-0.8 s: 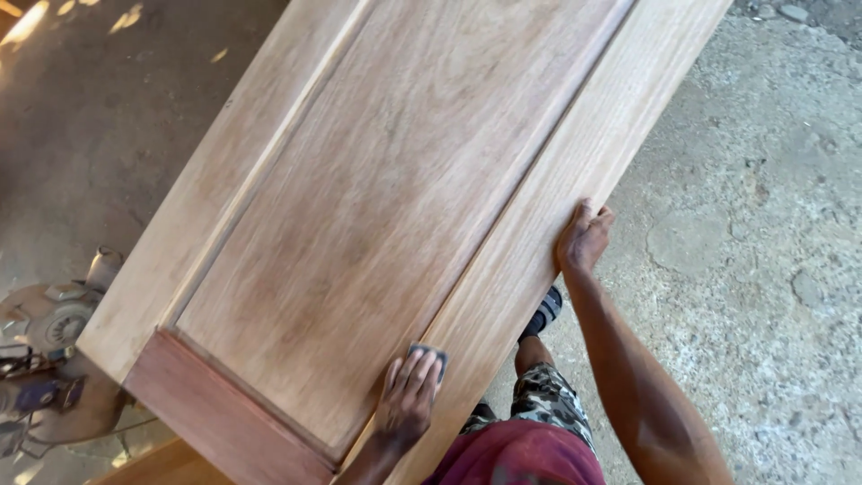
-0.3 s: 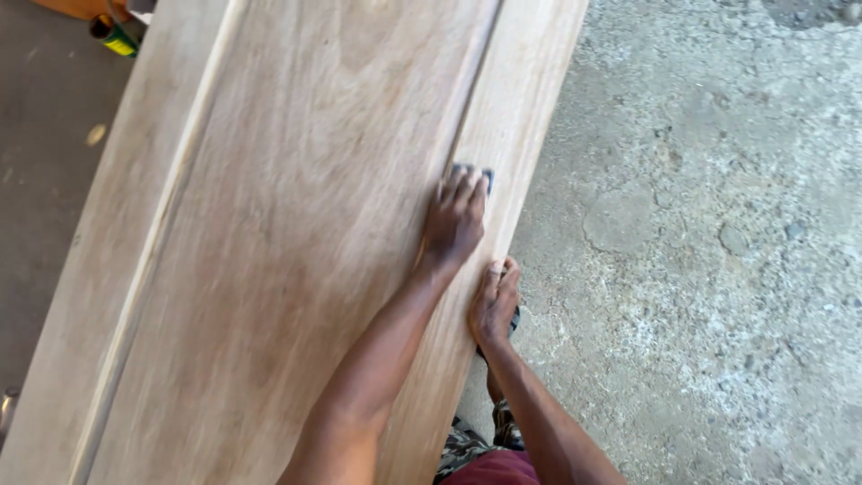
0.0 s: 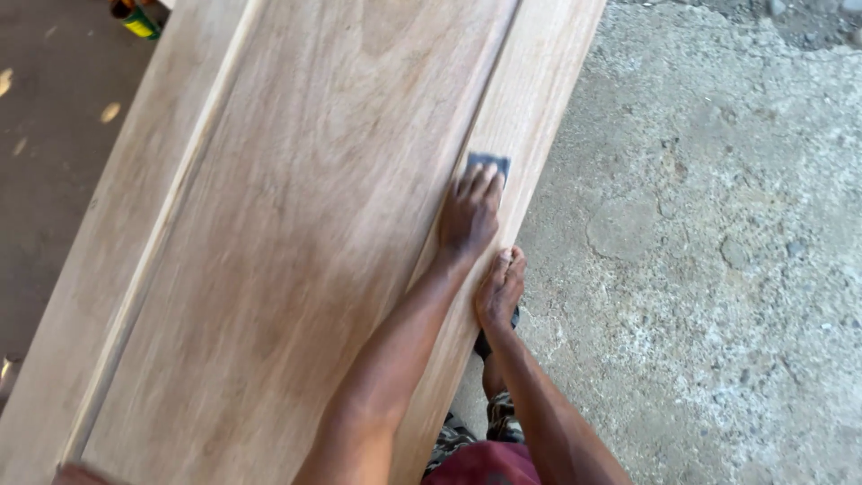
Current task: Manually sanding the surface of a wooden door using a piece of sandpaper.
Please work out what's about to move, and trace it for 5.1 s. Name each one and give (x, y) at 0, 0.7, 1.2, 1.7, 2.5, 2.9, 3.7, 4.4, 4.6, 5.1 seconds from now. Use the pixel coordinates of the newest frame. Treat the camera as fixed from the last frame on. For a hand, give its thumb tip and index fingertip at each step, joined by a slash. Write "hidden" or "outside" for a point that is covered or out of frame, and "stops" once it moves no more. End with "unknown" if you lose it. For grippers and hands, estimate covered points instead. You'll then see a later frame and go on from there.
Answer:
dark gray piece of sandpaper: (486, 168) outside (485, 209) (462, 268) (442, 460) (508, 314) (426, 482) (548, 182) (523, 246) (468, 452)
left hand: (490, 200)/(493, 175) outside (489, 233)/(494, 212) (472, 299)/(472, 275) outside/(454, 466) (512, 340)/(521, 324) outside/(441, 484) (555, 210)/(557, 189) (523, 278)/(532, 255) (479, 476)/(478, 460)
right hand: (510, 252)/(505, 250) (535, 250)/(527, 249) (511, 267)/(506, 261) (512, 255)/(507, 252) (548, 268)/(542, 268) (546, 268)/(529, 279) (548, 265)/(527, 277) (507, 333)/(484, 346) (517, 328)/(496, 341) (536, 337)/(513, 350)

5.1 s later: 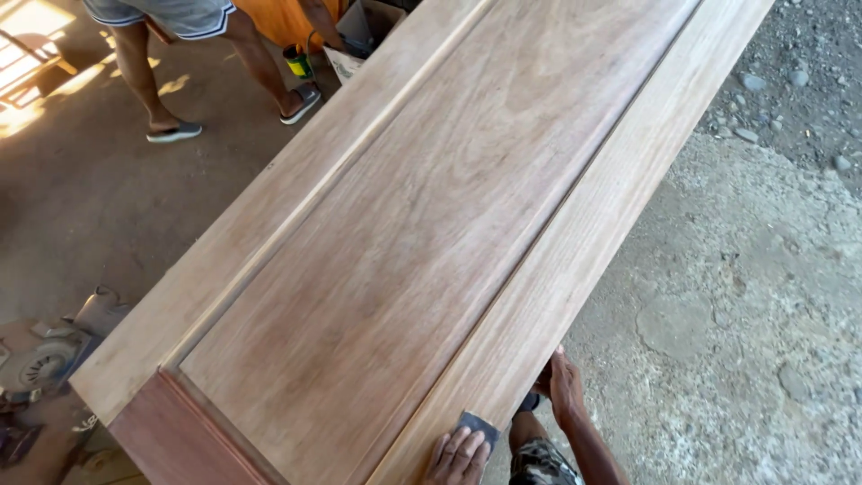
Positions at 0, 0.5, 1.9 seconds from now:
dark gray piece of sandpaper: (477, 431) (582, 265) (561, 277)
left hand: (482, 457)/(484, 440) (580, 289)/(587, 271) (565, 303)/(568, 279)
right hand: (559, 345)/(535, 358) (528, 367)/(509, 376) (524, 367)/(502, 375)

